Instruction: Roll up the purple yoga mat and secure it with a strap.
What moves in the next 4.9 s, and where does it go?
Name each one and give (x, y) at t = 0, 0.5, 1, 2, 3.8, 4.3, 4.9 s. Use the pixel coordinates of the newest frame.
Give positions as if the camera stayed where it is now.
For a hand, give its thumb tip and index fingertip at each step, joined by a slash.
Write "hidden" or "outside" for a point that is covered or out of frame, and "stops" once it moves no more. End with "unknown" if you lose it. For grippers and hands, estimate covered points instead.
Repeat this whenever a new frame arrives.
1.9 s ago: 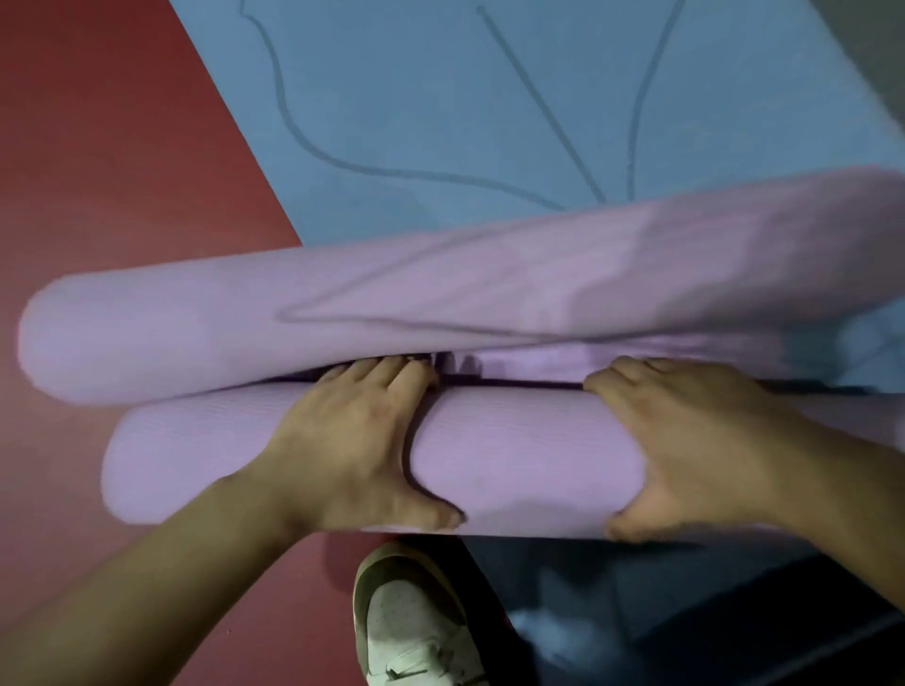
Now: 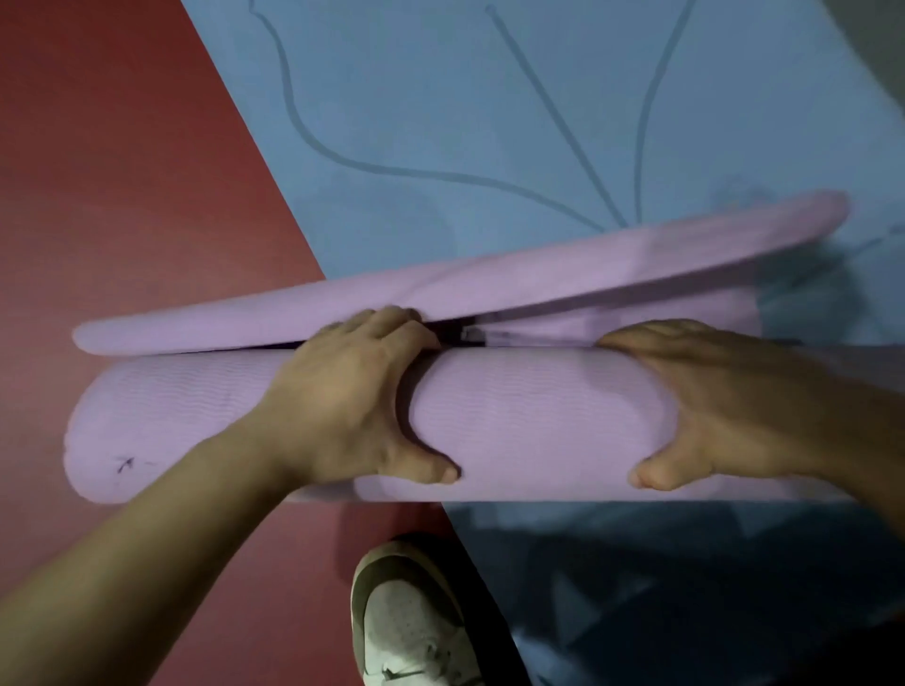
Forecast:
purple yoga mat: (502, 396) (499, 347) (501, 313) (539, 364) hidden hidden hidden
left hand: (454, 482)/(445, 351) (452, 301)/(395, 284) (448, 386)/(418, 252) (562, 409)/(541, 292) unknown
right hand: (618, 469)/(593, 330) (614, 408)/(620, 288) (603, 416)/(604, 263) (733, 436)/(731, 429) unknown

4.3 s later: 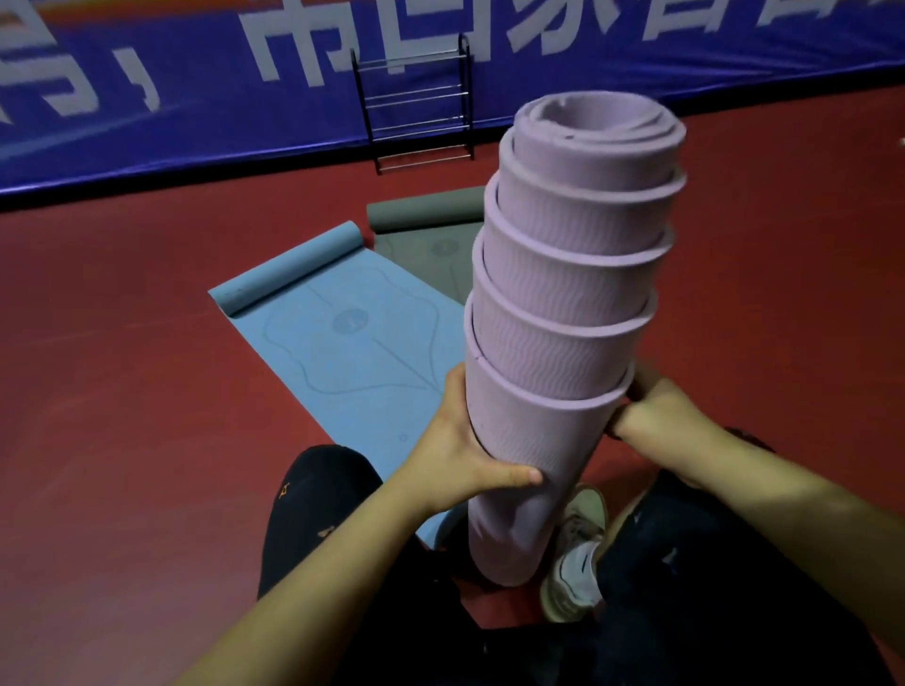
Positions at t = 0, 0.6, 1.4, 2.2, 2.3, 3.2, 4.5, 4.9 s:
purple yoga mat: (554, 354) (508, 410) (502, 428) (513, 459) (511, 450) (529, 457) (524, 439) (552, 420)
left hand: (542, 467)/(486, 349) (504, 493)/(467, 395) (393, 238)/(482, 301) (510, 307)/(509, 353) (489, 301)/(494, 343) (473, 354)/(482, 365) (507, 370)/(498, 358) (581, 439)/(518, 340)
right hand: (592, 409)/(576, 361) (566, 458)/(529, 397) (544, 344)/(545, 403) (529, 319)/(485, 376) (523, 307)/(481, 363) (533, 310)/(508, 381) (563, 327)/(571, 316) (603, 299)/(604, 334)

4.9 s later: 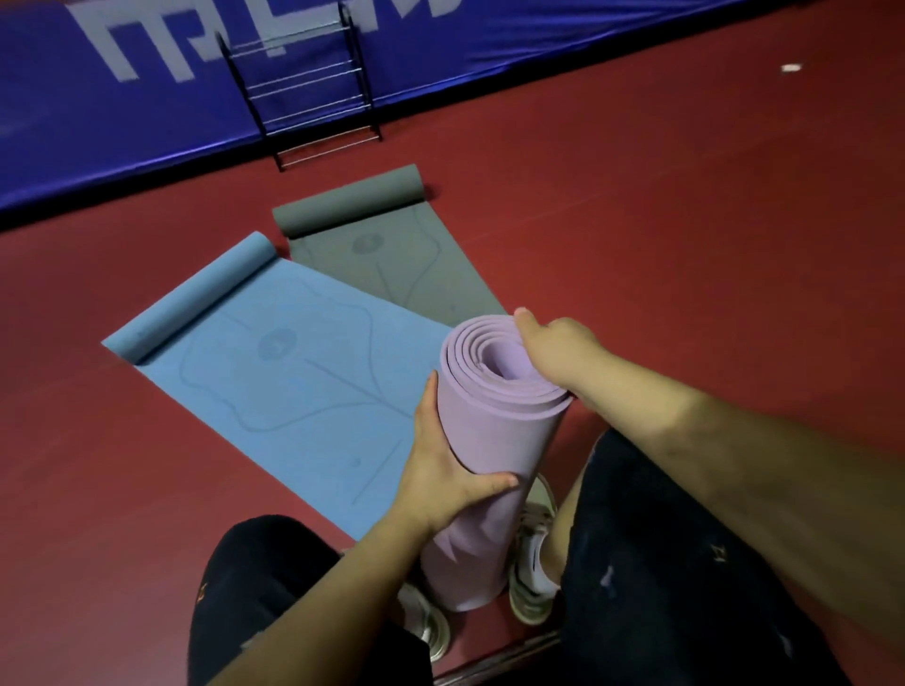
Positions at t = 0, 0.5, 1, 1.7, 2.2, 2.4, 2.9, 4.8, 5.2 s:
purple yoga mat: (491, 453) (550, 399) (592, 380) (584, 362) (540, 354) (520, 389) (447, 508) (418, 515) (424, 507)
black loop strap: hidden (641, 467) (641, 467) (639, 471) (584, 394) (594, 359) (442, 416) (432, 526) (433, 516)
left hand: (522, 476)/(440, 370) (580, 396)/(533, 311) (626, 378)/(574, 305) (612, 364)/(569, 307) (564, 374)/(512, 307) (549, 385)/(490, 319) (482, 494)/(394, 416) (287, 479)/(298, 430) (391, 485)/(351, 425)
right hand: (523, 309)/(533, 341) (656, 298)/(602, 334) (644, 491)/(639, 502) (603, 507)/(617, 497) (590, 409)/(581, 400) (597, 353)/(577, 340) (427, 415)/(409, 394) (462, 423)/(452, 427) (462, 432)/(458, 404)

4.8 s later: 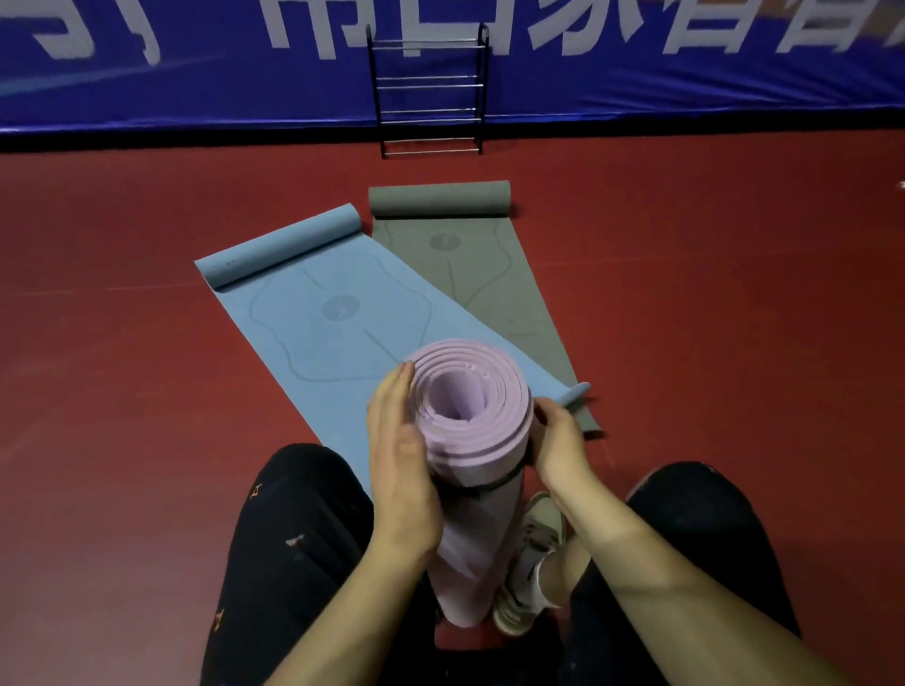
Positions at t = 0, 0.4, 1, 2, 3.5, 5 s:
purple yoga mat: (471, 474) (480, 468) (487, 475) (476, 475) (473, 475) (773, 394)
black loop strap: (481, 488) (484, 480) (484, 500) (485, 522) (477, 551) (781, 491)
left hand: (392, 393)/(396, 364) (464, 434)/(427, 380) (488, 534)/(415, 429) (484, 524)/(433, 447) (471, 572)/(422, 497) (784, 440)/(695, 376)
right hand: (520, 412)/(513, 411) (535, 410)/(525, 391) (498, 524)/(521, 435) (497, 535)/(506, 477) (502, 558)/(514, 498) (796, 453)/(767, 384)

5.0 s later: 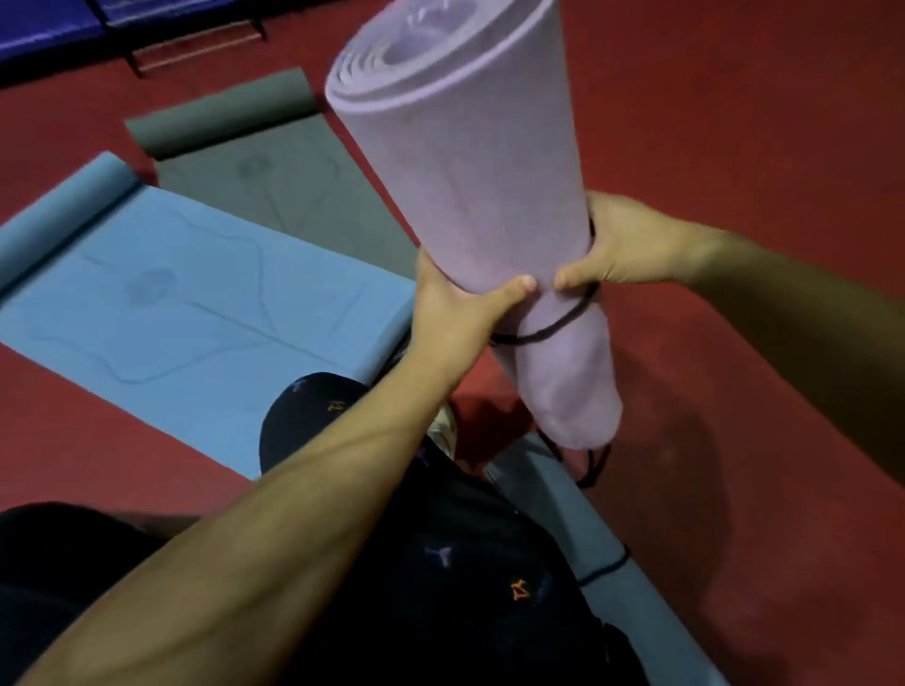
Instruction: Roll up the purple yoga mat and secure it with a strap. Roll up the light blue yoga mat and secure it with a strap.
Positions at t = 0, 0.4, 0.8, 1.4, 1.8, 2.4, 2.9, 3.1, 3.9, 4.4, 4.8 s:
purple yoga mat: (502, 233) (728, 393) (698, 533) (667, 486) (666, 489) (609, 448) (609, 448) (609, 448) (609, 448) hidden hidden
black loop strap: (544, 331) (746, 438) (715, 576) (692, 536) (684, 536) (667, 520) (667, 520) (667, 520) hidden hidden hidden
bunch of black loop straps: (587, 464) (587, 464) (587, 464) (587, 464) (587, 464) (546, 438) (551, 418) (552, 410) (501, 415) (505, 400) (505, 400)
light blue yoga mat: (177, 297) (177, 297) (177, 297) (177, 297) (177, 297) (177, 297) (177, 297) (177, 297) (177, 297) (228, 310) (289, 348)
left hand: (532, 278)/(459, 238) (736, 373)/(681, 367) (666, 463)/(628, 446) (596, 453)/(580, 441) (600, 449)/(582, 436) (557, 433)/(554, 394) (523, 394)/(518, 364) (517, 388)/(503, 365) (341, 342)/(343, 347) (361, 392)/(355, 392) (382, 420)/(367, 410)
right hand: (551, 287)/(532, 221) (749, 348)/(688, 331) (646, 488)/(659, 483) (629, 482)/(679, 468) (605, 472)/(644, 441) (555, 430)/(559, 426) (543, 419)/(542, 414) (553, 369)/(549, 365) (457, 366)/(458, 360) (389, 363)/(375, 355) (401, 383)/(385, 374)

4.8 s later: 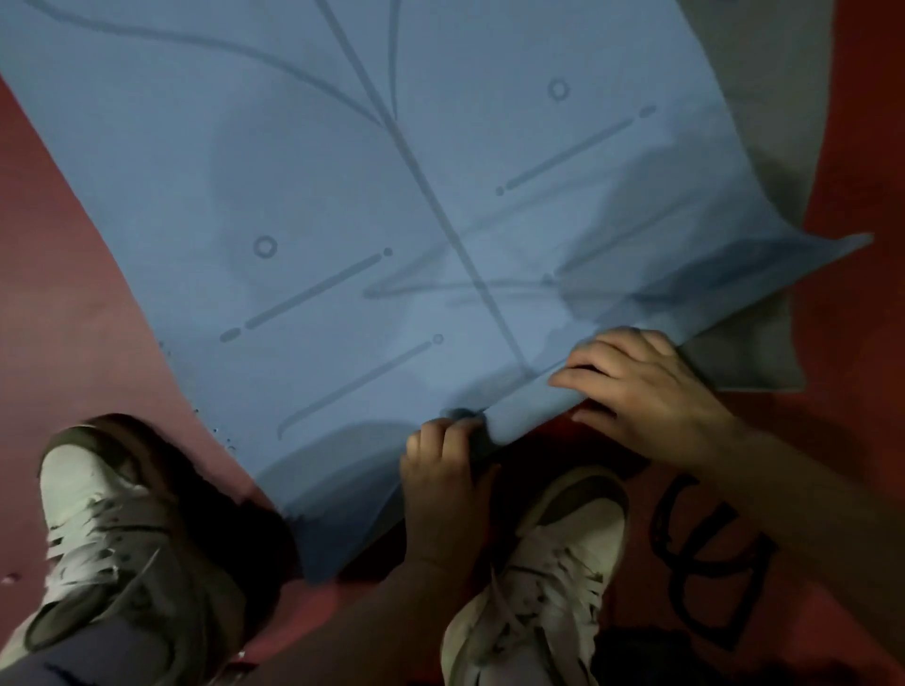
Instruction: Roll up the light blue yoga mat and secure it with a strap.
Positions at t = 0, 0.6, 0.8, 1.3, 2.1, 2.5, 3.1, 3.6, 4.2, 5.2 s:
light blue yoga mat: (403, 170) (411, 176) (412, 177) (397, 178) (402, 178) (407, 169) (403, 169) (399, 137) stops
left hand: (497, 465)/(480, 421) (472, 427)/(463, 416) (463, 411)/(450, 418) (469, 431)/(452, 408) (462, 422)/(450, 391) (456, 410)/(445, 395) (461, 415)/(436, 381) (448, 382)/(436, 368) (423, 365)/(410, 373) (418, 396)/(398, 343)
right hand: (577, 419)/(560, 378) (537, 378)/(543, 356) (533, 370)/(554, 344) (633, 349)/(624, 296) (622, 323)/(629, 281) (624, 312)/(609, 301) (595, 315)/(586, 294) (593, 297)/(583, 283) (569, 303)/(558, 276) (555, 301)/(546, 262)

